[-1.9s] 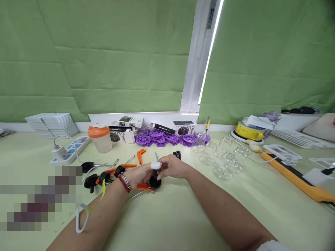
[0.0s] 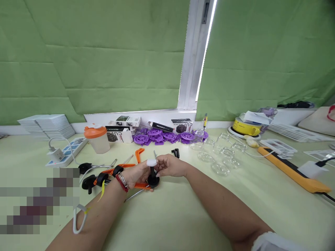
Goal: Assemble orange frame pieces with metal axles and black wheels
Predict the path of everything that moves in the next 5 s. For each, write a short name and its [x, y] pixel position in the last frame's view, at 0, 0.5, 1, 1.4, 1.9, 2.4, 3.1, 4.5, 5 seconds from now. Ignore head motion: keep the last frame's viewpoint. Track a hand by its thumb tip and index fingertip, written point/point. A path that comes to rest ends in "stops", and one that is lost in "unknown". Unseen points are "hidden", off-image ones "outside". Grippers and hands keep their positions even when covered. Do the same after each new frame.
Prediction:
orange frame assembly with black wheel: [152, 181] [153, 181] [152, 180] [153, 180] [152, 156] [142, 158] [112, 169] [114, 165] [114, 165]
left hand: [158, 160]/[160, 175] [158, 158]/[161, 175] [158, 159]/[161, 175] [157, 161]/[163, 172] [156, 159]/[157, 147] [149, 154]/[146, 150] [117, 155]/[117, 159] [101, 153]/[104, 151] [97, 169]/[100, 169]
right hand: [157, 179]/[156, 171] [157, 178]/[156, 171] [157, 178]/[155, 171] [157, 178]/[155, 170] [156, 155]/[160, 168] [155, 169]/[157, 171] [146, 181]/[141, 172] [146, 183]/[141, 175] [146, 184]/[141, 175]

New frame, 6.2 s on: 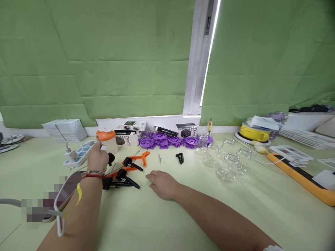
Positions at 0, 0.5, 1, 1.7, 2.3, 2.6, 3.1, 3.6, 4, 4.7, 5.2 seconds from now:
black wheel with metal axle: [110, 158] [127, 159] [155, 171] [135, 158] [132, 158] [133, 158] [143, 161] [151, 161] [152, 162] [160, 167] [161, 171]
angled orange frame piece: [145, 155] [145, 155] [145, 155] [145, 155] [145, 154] [146, 158] [176, 149] [175, 152] [173, 154] [170, 163] [168, 166]
left hand: [108, 149]/[108, 147] [126, 146]/[125, 147] [157, 168]/[159, 166] [137, 150]/[139, 154] [131, 150]/[131, 153] [133, 150]/[132, 153] [145, 155]/[144, 155] [154, 158]/[154, 158] [156, 160]/[155, 157] [165, 171]/[164, 162] [160, 163]/[166, 163]
right hand: [151, 185]/[146, 177] [151, 186]/[146, 177] [161, 157]/[158, 162] [152, 170]/[151, 164] [148, 168]/[147, 161] [152, 168]/[151, 159] [181, 160]/[181, 158] [181, 163]/[180, 161] [180, 166]/[178, 164] [176, 169]/[173, 168] [176, 170]/[174, 169]

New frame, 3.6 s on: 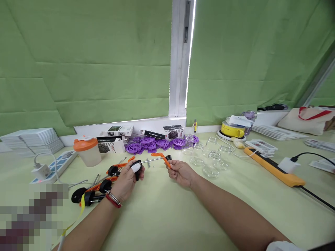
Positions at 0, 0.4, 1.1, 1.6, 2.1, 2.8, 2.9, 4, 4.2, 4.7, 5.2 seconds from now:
black wheel with metal axle: [137, 167] [139, 169] [147, 173] [148, 177] [137, 170] [135, 168] [135, 168] [135, 169] [136, 170] [145, 175] [150, 180]
angled orange frame piece: [162, 155] [161, 158] [157, 167] [155, 171] [141, 162] [139, 161] [138, 161] [138, 161] [140, 163] [150, 168] [155, 173]
short metal pin: hidden [149, 164] hidden hidden hidden hidden hidden [147, 171] [147, 184] [145, 194] [139, 208]
left hand: [141, 164]/[141, 164] [143, 166]/[142, 163] [153, 177]/[152, 167] [147, 169]/[154, 168] [136, 161]/[141, 162] [133, 160]/[135, 164] [132, 160]/[134, 163] [133, 160]/[134, 165] [135, 160]/[137, 165] [144, 165]/[149, 167] [150, 169]/[154, 173]
right hand: [170, 166]/[168, 164] [168, 169]/[166, 167] [164, 173]/[161, 172] [164, 174]/[163, 173] [161, 174]/[160, 172] [154, 167]/[151, 164] [151, 167]/[150, 169] [151, 180]/[151, 183] [155, 195]/[154, 197] [152, 214]/[153, 214] [148, 216]/[149, 216]

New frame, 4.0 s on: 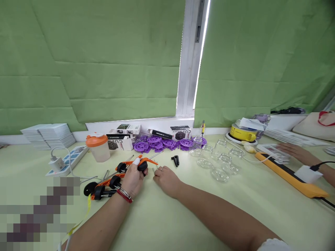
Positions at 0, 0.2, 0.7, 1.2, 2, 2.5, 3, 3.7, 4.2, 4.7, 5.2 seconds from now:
black wheel with metal axle: [143, 167] [144, 168] [153, 174] [158, 178] [164, 184] [163, 185] [162, 182] [161, 183] [158, 179] [155, 177] [148, 169]
angled orange frame piece: [147, 160] [148, 161] [158, 167] [163, 172] [169, 178] [163, 180] [159, 179] [160, 180] [158, 174] [158, 171] [151, 161]
short metal pin: [154, 170] [154, 183] [152, 192] [146, 206] [165, 170] hidden hidden hidden hidden hidden hidden
left hand: [141, 158]/[142, 163] [143, 159]/[145, 163] [152, 163]/[157, 166] [158, 168]/[161, 172] [162, 172]/[169, 175] [163, 173]/[167, 176] [159, 170]/[166, 172] [169, 189]/[170, 173] [166, 181]/[164, 179] [162, 176]/[157, 180] [155, 164]/[152, 170]
right hand: [157, 179]/[158, 181] [162, 195]/[160, 196] [159, 212]/[160, 213] [156, 215]/[156, 214] [168, 165]/[165, 165] [164, 174]/[159, 177] [161, 188]/[157, 182] [166, 184]/[158, 184] [165, 175]/[163, 177] [174, 161]/[177, 162] [174, 163]/[176, 164]

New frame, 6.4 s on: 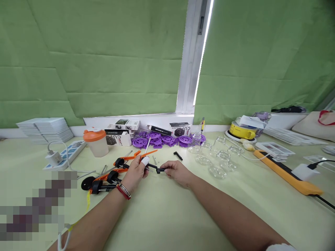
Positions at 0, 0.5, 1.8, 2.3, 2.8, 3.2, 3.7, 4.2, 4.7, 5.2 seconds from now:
black wheel with metal axle: [143, 162] [144, 162] [146, 163] [146, 162] [145, 161] [149, 158] [151, 155] [153, 156] [154, 158] [154, 159]
black plastic connector arm: [161, 170] [161, 169] [161, 169] [160, 170] [157, 173] [154, 175] [157, 175] [158, 178] [158, 180] [159, 181]
left hand: [149, 157]/[147, 162] [150, 158]/[148, 163] [154, 170]/[151, 161] [154, 170]/[151, 161] [145, 157]/[145, 156] [156, 167]/[149, 152] [161, 188]/[150, 148] [161, 188]/[152, 150] [161, 189]/[154, 151] [162, 189]/[155, 152]
right hand: [164, 172]/[160, 169] [163, 173]/[161, 169] [165, 174]/[161, 171] [163, 175]/[161, 172] [159, 179]/[158, 176] [152, 181]/[155, 177] [154, 179]/[156, 175] [155, 179]/[156, 177] [156, 177]/[156, 178] [157, 176]/[158, 179]

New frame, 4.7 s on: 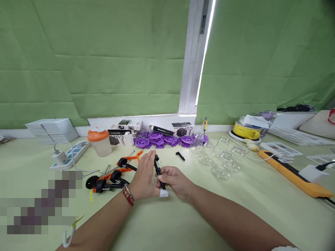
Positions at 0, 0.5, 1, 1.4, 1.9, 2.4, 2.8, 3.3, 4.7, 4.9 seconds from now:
black wheel with metal axle: [156, 158] [156, 159] [155, 161] [156, 161] [153, 160] [154, 163] [152, 165] [153, 180] stops
black plastic connector arm: [161, 180] [162, 181] [161, 181] [161, 180] [161, 179] [161, 179] [158, 175] [152, 173] stops
left hand: [163, 189]/[156, 151] [164, 188]/[158, 152] [164, 185]/[158, 154] [164, 186]/[158, 155] [165, 186]/[155, 153] [165, 183]/[158, 158] [163, 181]/[157, 159] [154, 165]/[157, 168] [155, 166]/[160, 170] [156, 166]/[159, 171]
right hand: [158, 177]/[158, 178] [159, 176]/[160, 179] [159, 176]/[159, 178] [159, 177]/[158, 178] [159, 175]/[158, 177] [160, 175]/[158, 177] [164, 165]/[162, 167] [163, 162]/[161, 160] [160, 169]/[159, 168] [157, 174]/[156, 171]

